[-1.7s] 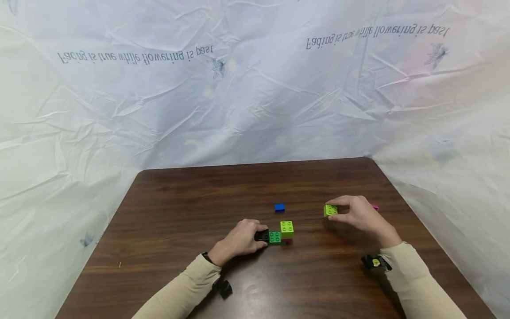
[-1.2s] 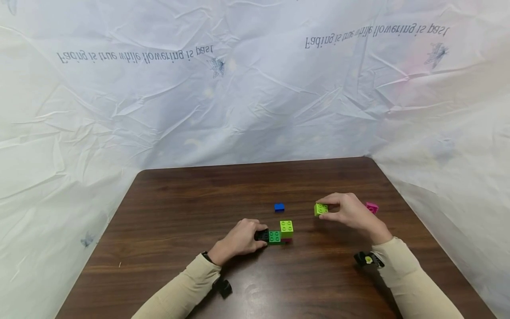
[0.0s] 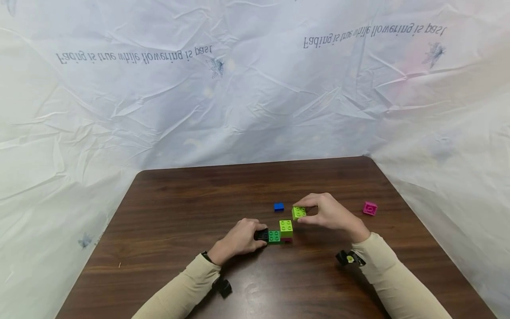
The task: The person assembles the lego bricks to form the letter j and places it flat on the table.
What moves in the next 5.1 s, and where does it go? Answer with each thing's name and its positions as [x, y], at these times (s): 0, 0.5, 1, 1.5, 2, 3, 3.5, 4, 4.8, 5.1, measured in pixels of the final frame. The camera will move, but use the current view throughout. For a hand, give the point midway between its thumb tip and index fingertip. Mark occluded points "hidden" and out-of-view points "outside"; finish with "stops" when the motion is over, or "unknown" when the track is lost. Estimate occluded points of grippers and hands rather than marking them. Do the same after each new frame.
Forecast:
lime green square lego brick: [299, 213] [292, 217] [289, 220] stops
right hand: [298, 216] [291, 220] [287, 223] [285, 224] [284, 225] [283, 227] [283, 226] [288, 219] [316, 192] [325, 188]

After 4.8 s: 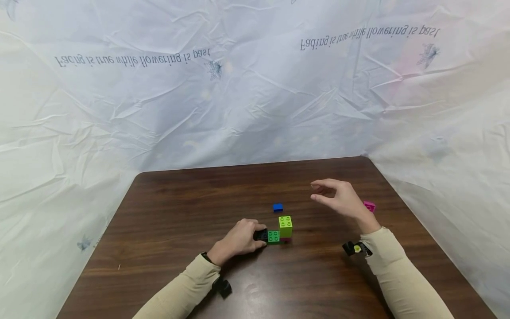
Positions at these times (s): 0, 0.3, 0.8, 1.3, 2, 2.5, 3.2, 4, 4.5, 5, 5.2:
right hand: [315, 192] [324, 188] [338, 183] [351, 182] [360, 185] [365, 189] [368, 195] [370, 210] stops

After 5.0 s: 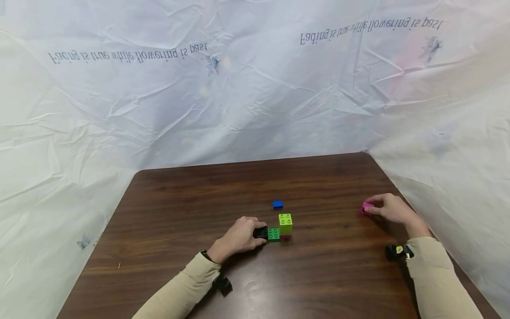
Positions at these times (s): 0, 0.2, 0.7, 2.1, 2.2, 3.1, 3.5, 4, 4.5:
pink square lego brick: [367, 208] [367, 207] [367, 208] [360, 203] [360, 202] [343, 191] [336, 190] [324, 192] [315, 196]
right hand: [370, 207] [369, 210] [369, 210] [361, 206] [360, 205] [344, 194] [336, 193] [324, 196] [315, 200]

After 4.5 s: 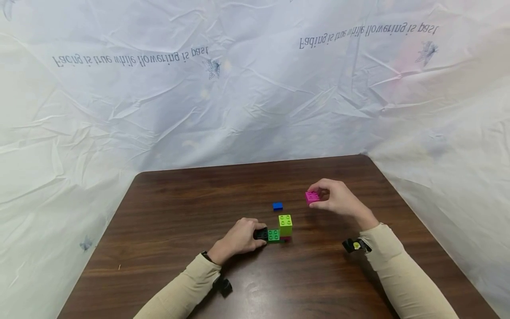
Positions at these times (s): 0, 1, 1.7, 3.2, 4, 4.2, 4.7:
pink square lego brick: [312, 197] [294, 209] [286, 216] stops
right hand: [312, 200] [293, 213] [286, 220] [285, 223] stops

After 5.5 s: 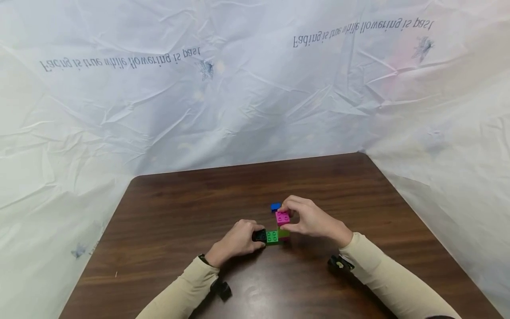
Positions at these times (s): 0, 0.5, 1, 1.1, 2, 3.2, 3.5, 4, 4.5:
pink square lego brick: [283, 217] [281, 210] [279, 204] [279, 204] [278, 203] [276, 212] [276, 215] stops
black, green, pink and lime lego assembly: [273, 237] [273, 237] [271, 235] [272, 235] [272, 237] [271, 247] stops
left hand: [267, 239] [266, 236] [264, 232] [265, 231] [265, 234] [263, 247] stops
right hand: [283, 223] [280, 215] [278, 208] [278, 207] [278, 206] [275, 216] [277, 219] [279, 220] [278, 206]

